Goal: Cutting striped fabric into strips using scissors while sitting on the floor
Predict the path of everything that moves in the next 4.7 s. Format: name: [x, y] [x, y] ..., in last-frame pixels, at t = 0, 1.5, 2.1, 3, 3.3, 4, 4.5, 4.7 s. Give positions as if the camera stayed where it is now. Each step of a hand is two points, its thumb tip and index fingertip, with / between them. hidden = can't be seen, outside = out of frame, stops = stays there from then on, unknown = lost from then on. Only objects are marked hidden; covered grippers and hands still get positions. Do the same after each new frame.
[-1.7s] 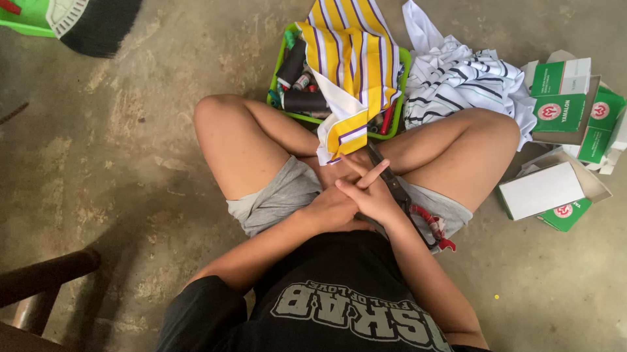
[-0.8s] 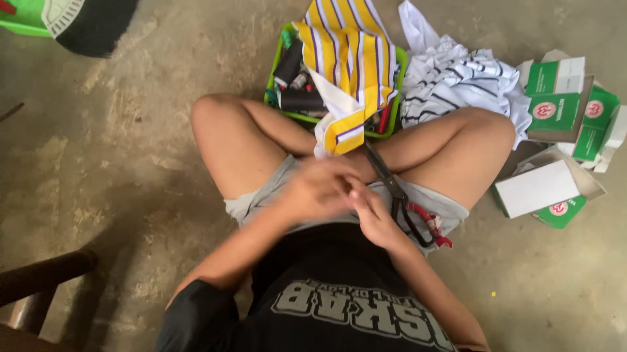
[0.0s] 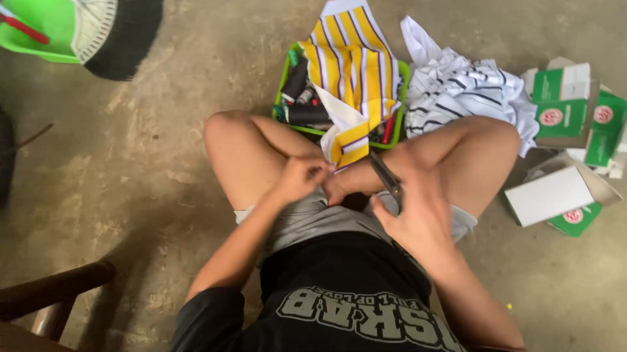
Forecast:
left hand: [330, 169]/[330, 172] [344, 170]/[336, 177] [383, 193]/[384, 199] [360, 171]/[362, 179] [342, 135]/[331, 137] [310, 147]/[299, 133] [325, 144]/[322, 134] [329, 154]/[319, 139]
right hand: [369, 199]/[397, 168] [366, 201]/[360, 178] [335, 211]/[334, 203] [392, 187]/[392, 181] [411, 192]/[397, 190] [411, 230]/[420, 204] [401, 231]/[416, 195] [396, 231]/[407, 196]

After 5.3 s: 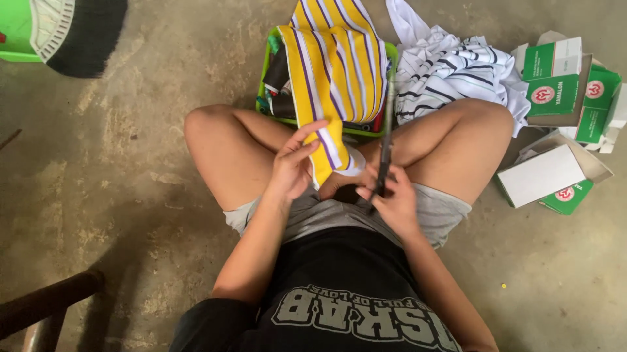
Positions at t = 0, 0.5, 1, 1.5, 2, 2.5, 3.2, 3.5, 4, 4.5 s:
large black-handled scissors: [386, 149] [364, 134] [415, 128] [391, 135] [398, 160] [372, 181] [363, 177] stops
yellow striped fabric: [333, 83] [331, 96] [341, 89] [339, 74] [338, 80] [341, 75] stops
left hand: [315, 142]/[320, 120] [315, 173]/[325, 163] [350, 163]/[355, 143] [341, 156]/[351, 151] [331, 122]/[342, 102] [336, 108]/[335, 87] [346, 132]/[343, 87] [353, 140]/[344, 82] [357, 148]/[347, 81] [356, 145]/[345, 82]
right hand: [355, 191]/[375, 167] [353, 174]/[365, 156] [386, 173]/[410, 149] [377, 187]/[395, 165] [396, 212]/[394, 184] [401, 246]/[380, 211] [391, 238]/[368, 205] [381, 234]/[368, 195] [378, 233]/[369, 199] [374, 234]/[372, 201]

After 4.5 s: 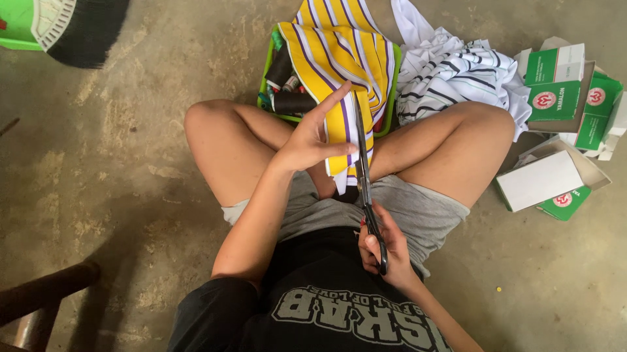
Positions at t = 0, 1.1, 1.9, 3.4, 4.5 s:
left hand: [355, 147]/[346, 83] [353, 137]/[345, 73] [352, 141]/[342, 76] [340, 120]/[342, 89] [350, 143]/[335, 73]

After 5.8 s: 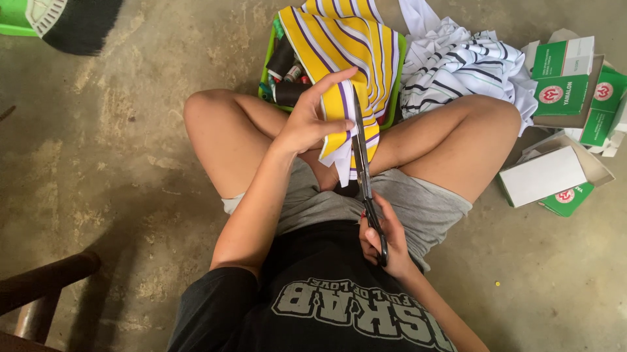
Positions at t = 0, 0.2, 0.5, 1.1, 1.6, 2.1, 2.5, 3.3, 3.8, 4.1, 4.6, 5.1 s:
left hand: [353, 125]/[353, 67] [356, 133]/[354, 65] [359, 134]/[351, 64] [352, 132]/[347, 66] [348, 116]/[348, 74] [357, 134]/[348, 69] [357, 137]/[346, 70] [348, 117]/[351, 73] [358, 138]/[351, 66] [360, 141]/[351, 68] [349, 135]/[344, 73] [349, 125]/[353, 77]

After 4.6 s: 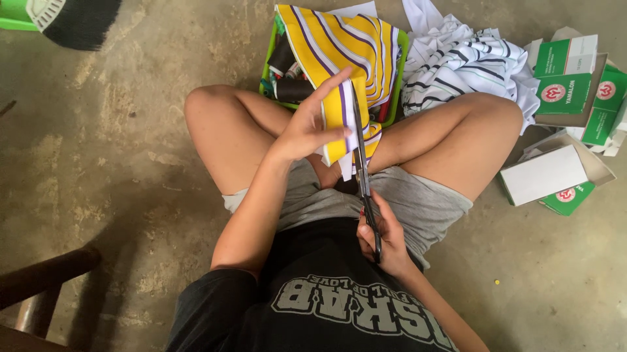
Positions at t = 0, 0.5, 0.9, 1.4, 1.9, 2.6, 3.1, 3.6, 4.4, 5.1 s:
left hand: [350, 131]/[345, 68] [350, 121]/[354, 72] [358, 136]/[357, 67] [360, 138]/[350, 62] [351, 116]/[348, 68] [353, 134]/[357, 70] [352, 134]/[353, 69] [351, 113]/[355, 69] [360, 138]/[349, 58] [351, 110]/[352, 69]

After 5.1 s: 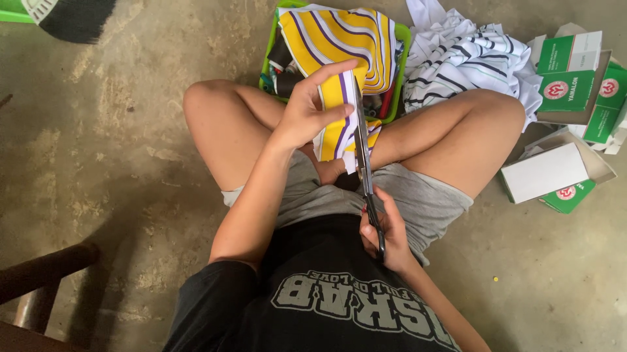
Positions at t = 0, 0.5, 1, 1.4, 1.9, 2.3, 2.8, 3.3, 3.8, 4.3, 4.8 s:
large black-handled scissors: [364, 165] [367, 166] [364, 165] [365, 167] [366, 167] [365, 166] [368, 165] [366, 164] [398, 171] [386, 172] [386, 172]
yellow striped fabric: [345, 74] [346, 77] [346, 77] [346, 78] [349, 79] [348, 79] [350, 81] [349, 82] [346, 91] stops
left hand: [354, 107]/[355, 64] [360, 131]/[355, 56] [350, 100]/[354, 65] [356, 126]/[349, 55] [359, 130]/[352, 56] [355, 112]/[359, 69] [361, 133]/[357, 57] [353, 114]/[356, 64] [315, 129]/[331, 121] [302, 132]/[312, 127] [313, 134]/[325, 126]
right hand: [365, 227]/[371, 187] [365, 230]/[370, 188] [362, 227]/[371, 188] [366, 234]/[369, 188] [362, 227]/[373, 187] [364, 228]/[370, 187] [370, 232]/[373, 185] [363, 225]/[373, 185] [405, 220]/[412, 177] [403, 204]/[424, 173] [353, 197]/[345, 183]

